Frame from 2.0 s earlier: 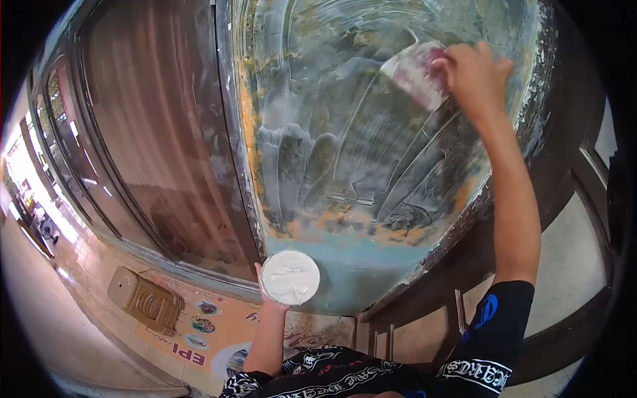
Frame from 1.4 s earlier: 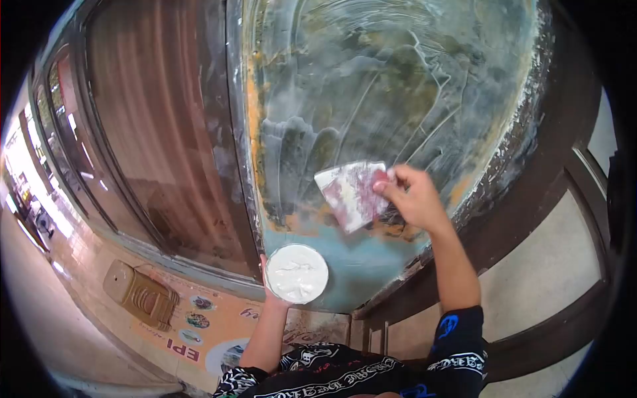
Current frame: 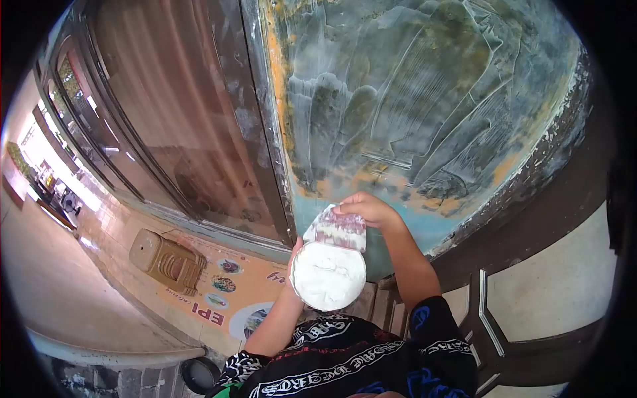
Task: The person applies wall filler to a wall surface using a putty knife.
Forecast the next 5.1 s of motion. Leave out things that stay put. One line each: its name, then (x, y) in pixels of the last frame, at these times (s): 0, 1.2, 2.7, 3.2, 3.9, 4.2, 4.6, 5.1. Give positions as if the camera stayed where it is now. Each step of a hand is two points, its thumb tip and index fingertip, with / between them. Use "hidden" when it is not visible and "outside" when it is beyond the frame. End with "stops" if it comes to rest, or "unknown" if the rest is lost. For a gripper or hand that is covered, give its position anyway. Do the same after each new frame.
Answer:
round tub of white wall filler: (328, 275) (305, 261) (291, 253) (287, 255) (288, 254) (286, 253) (284, 251) (283, 247)
flat reddish putty scraper: (336, 229) (351, 210) (307, 239) (308, 236) (309, 232) (310, 227) (307, 226) (304, 216)
left hand: (297, 237)/(333, 234) (265, 240)/(304, 231) (260, 224)/(302, 219) (255, 226)/(297, 221) (254, 224)/(299, 217) unknown
right hand: (337, 210)/(333, 215) (363, 200)/(352, 200) (317, 217)/(319, 226) (316, 214)/(320, 222) (315, 208)/(320, 217) (315, 205)/(319, 211) (308, 203)/(312, 210) (306, 193)/(311, 199)

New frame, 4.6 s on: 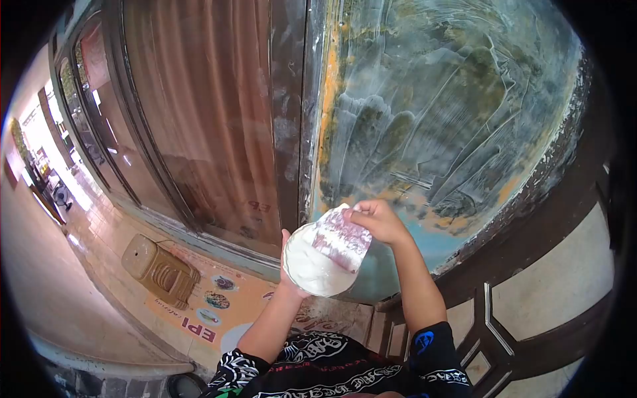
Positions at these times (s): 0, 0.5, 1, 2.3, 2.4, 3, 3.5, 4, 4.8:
round tub of white wall filler: (318, 261) (319, 257) (327, 209) (328, 217) (330, 220) (321, 226) (318, 231) hidden hidden
flat reddish putty scraper: (342, 237) (342, 226) (350, 149) (345, 75) (352, 58) (382, 24) (378, 31) (364, 51) (366, 65)
left hand: (284, 230)/(329, 224) (280, 226)/(326, 218) (281, 186)/(330, 175) (286, 196)/(330, 189) (287, 198)/(330, 191) (280, 203)/(324, 197) (277, 209)/(320, 202) unknown
right hand: (346, 214)/(347, 221) (347, 203)/(349, 211) (364, 126)/(373, 133) (353, 57)/(362, 56) (360, 36)/(370, 35) (395, 4)/(403, 7) (391, 11)/(401, 14) (377, 34)/(385, 33) (383, 54)/(389, 55)

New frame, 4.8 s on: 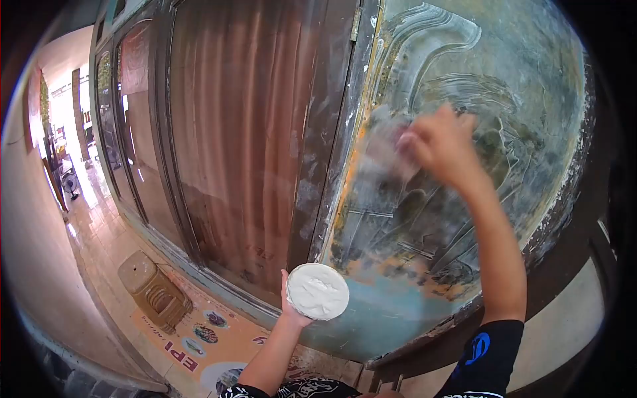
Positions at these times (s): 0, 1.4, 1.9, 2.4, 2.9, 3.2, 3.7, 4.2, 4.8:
round tub of white wall filler: hidden (323, 296) (324, 297) (323, 296) (329, 295) (342, 292) (344, 289) (336, 292) (337, 290)
flat reddish putty scraper: (392, 149) (367, 215) (357, 224) (432, 97) (492, 65) (394, 191) (413, 149) (501, 66) (499, 76)
right hand: (407, 141)/(413, 141) (381, 209)/(385, 205) (363, 214)/(368, 211) (448, 83)/(449, 80) (507, 58)/(510, 64) (405, 186)/(411, 181) (427, 141)/(430, 136) (521, 65)/(520, 66) (516, 67)/(516, 66)

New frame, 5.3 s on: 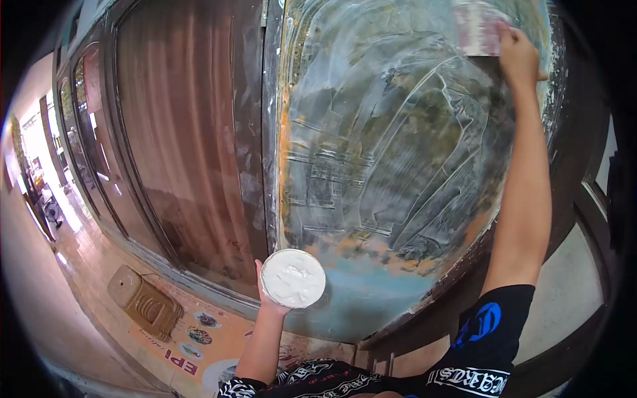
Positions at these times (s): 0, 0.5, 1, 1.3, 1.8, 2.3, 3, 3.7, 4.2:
round tub of white wall filler: (294, 279) (303, 279) (312, 277) (304, 281) (319, 280) (316, 284) (350, 307) (360, 314) (367, 314)
flat reddish putty scraper: (481, 29) (423, 76) (436, 68) (521, 58) (496, 52) (524, 72) (387, 296) (383, 309) (385, 306)
left hand: (257, 262)/(292, 253) (263, 259)/(301, 252) (275, 256)/(313, 250) (266, 260)/(305, 254) (283, 259)/(319, 252) (280, 265)/(315, 257) (315, 287)/(355, 279) (329, 295)/(368, 288) (337, 294)/(375, 288)
right hand: (498, 24)/(505, 30) (446, 62)/(448, 58) (464, 58)/(468, 57) (535, 61)/(537, 73) (510, 50)/(519, 60) (538, 72)/(544, 80) (402, 288)/(395, 288) (394, 292)/(394, 298) (396, 293)/(401, 303)

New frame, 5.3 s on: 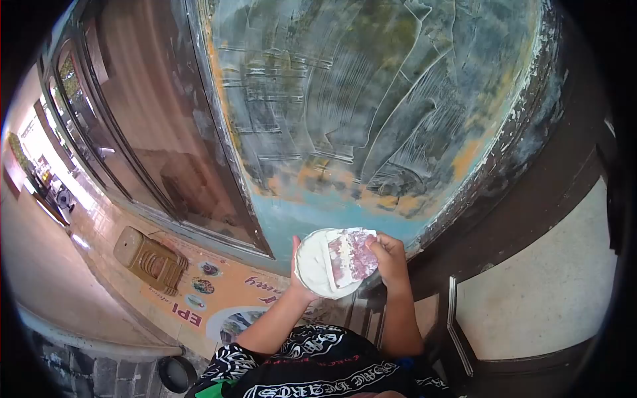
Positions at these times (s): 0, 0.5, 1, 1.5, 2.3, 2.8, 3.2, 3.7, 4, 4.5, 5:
round tub of white wall filler: (327, 263) (324, 264) (326, 263) (333, 259) (335, 262) (323, 263) (316, 256) (306, 252) (294, 250) stops
flat reddish putty scraper: (351, 256) (347, 260) (350, 257) (367, 234) (426, 182) (433, 160) (421, 166) (423, 162) (420, 187) (433, 164) (480, 117)
left hand: (295, 235)/(341, 233) (292, 237)/(337, 235) (293, 235)/(339, 233) (299, 231)/(343, 229) (300, 235)/(342, 235) (289, 239)/(329, 236) (278, 233)/(318, 228) (268, 229)/(307, 225) (257, 227)/(296, 222) (256, 229)/(293, 225) (260, 231)/(299, 229)
right hand: (367, 240)/(372, 253) (364, 245)/(364, 256) (367, 240)/(373, 253) (388, 225)/(381, 231) (441, 175)/(444, 174) (450, 163)/(451, 164) (440, 161)/(442, 162) (442, 157)/(445, 159) (437, 183)/(445, 183) (456, 162)/(466, 164) (506, 120)/(513, 122)

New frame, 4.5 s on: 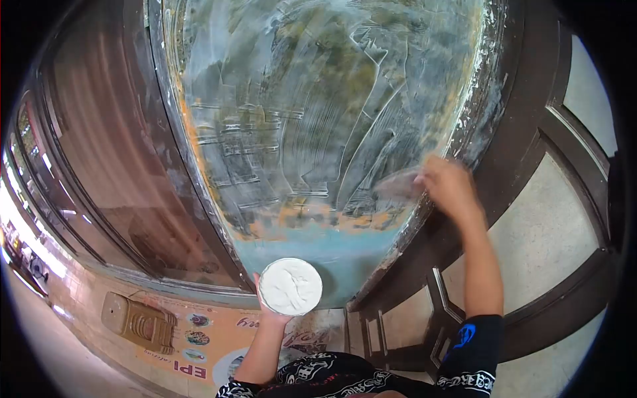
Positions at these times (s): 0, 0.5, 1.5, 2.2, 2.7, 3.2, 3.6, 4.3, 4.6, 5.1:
round tub of white wall filler: (291, 287) (295, 287) (283, 288) (279, 286) (287, 278) (288, 282) (293, 281) (296, 277) (299, 275) (287, 279)
flat reddish putty scraper: (400, 184) (434, 138) (428, 135) (414, 155) (435, 119) (447, 107) (402, 164) (437, 70) (375, 156) (412, 80)
left hand: (254, 274)/(286, 262) (257, 274)/(292, 264) (246, 277)/(277, 264) (244, 275)/(273, 262) (251, 264)/(286, 253) (251, 269)/(285, 256) (256, 267)/(290, 254) (258, 267)/(291, 252) (262, 266)/(295, 252) (251, 274)/(278, 256)
right hand: (420, 178)/(428, 177) (456, 137)/(462, 136) (442, 141)/(447, 141) (438, 154)/(446, 152) (457, 115)/(464, 114) (467, 100)/(475, 100) (418, 149)/(420, 148) (456, 62)/(460, 58) (390, 137)/(394, 133) (437, 71)/(435, 66)

